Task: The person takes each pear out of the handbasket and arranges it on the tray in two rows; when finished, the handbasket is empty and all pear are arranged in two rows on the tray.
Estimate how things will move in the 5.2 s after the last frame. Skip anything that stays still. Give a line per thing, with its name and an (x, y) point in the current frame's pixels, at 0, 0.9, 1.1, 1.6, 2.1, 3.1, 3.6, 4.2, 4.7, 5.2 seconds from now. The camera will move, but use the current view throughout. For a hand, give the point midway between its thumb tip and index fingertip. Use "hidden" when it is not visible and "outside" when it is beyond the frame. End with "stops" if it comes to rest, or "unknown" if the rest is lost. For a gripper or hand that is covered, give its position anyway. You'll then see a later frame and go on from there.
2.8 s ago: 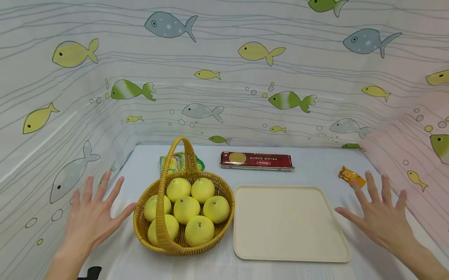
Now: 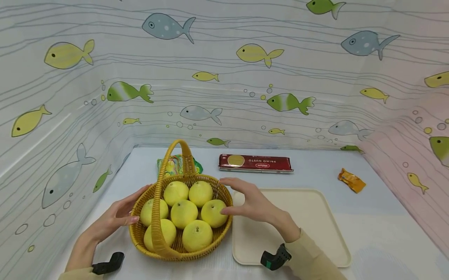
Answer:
yellow pear: (214, 213) (214, 213) (214, 213) (214, 214) (214, 212) (215, 207) (218, 204) (231, 192) (238, 185) (243, 187)
right hand: (216, 198) (206, 211) (206, 213) (206, 216) (207, 214) (209, 207) (214, 203) (227, 192) (234, 184) (237, 185)

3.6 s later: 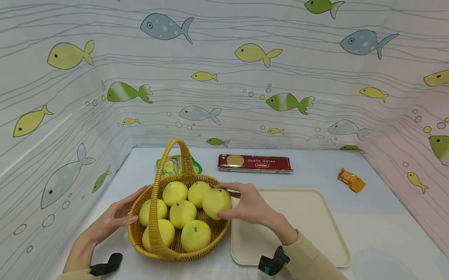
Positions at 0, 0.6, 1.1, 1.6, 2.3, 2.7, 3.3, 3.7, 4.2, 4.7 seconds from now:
yellow pear: (217, 204) (229, 192) (236, 185) (241, 187) (243, 194) stops
right hand: (212, 203) (225, 192) (232, 184) (236, 185) (235, 193) (236, 192) (236, 192) (237, 192) (237, 192) (238, 184)

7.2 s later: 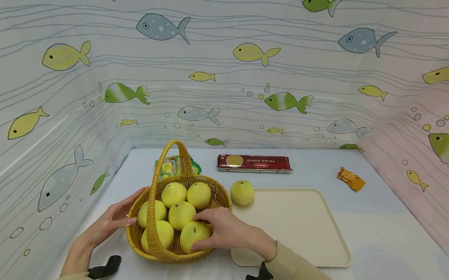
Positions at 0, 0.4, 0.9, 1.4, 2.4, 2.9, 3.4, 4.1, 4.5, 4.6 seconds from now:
yellow pear: (195, 237) (195, 237) (195, 237) (195, 236) (194, 235) (194, 235) (196, 232) (203, 218) (209, 210) (210, 209)
right hand: (186, 237) (185, 238) (186, 236) (187, 235) (187, 234) (186, 233) (188, 230) (195, 216) (201, 207) (203, 206)

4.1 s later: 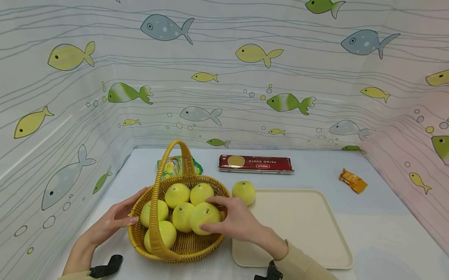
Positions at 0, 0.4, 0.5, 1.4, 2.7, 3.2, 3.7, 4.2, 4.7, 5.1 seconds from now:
yellow pear: (205, 219) (211, 211) (212, 209) (222, 202) (256, 182) (262, 181) (265, 184) (265, 189) (266, 194) (266, 193)
right hand: (198, 216) (204, 207) (205, 207) (215, 198) (252, 177) (258, 176) (261, 179) (261, 185) (260, 191) (260, 191)

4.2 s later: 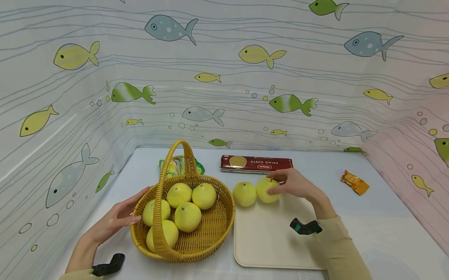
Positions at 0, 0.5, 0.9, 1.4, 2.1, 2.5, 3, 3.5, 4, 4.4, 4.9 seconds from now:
right hand: (263, 186) (262, 191) (262, 191) (262, 191) (264, 181) (267, 169) (262, 167) (250, 172) (236, 180) (223, 186) (203, 189)

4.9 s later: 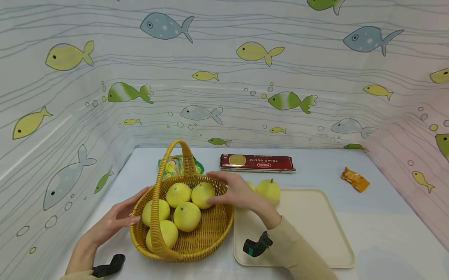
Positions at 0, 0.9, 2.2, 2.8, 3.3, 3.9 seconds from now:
right hand: (202, 189) (196, 191) (197, 197) unknown

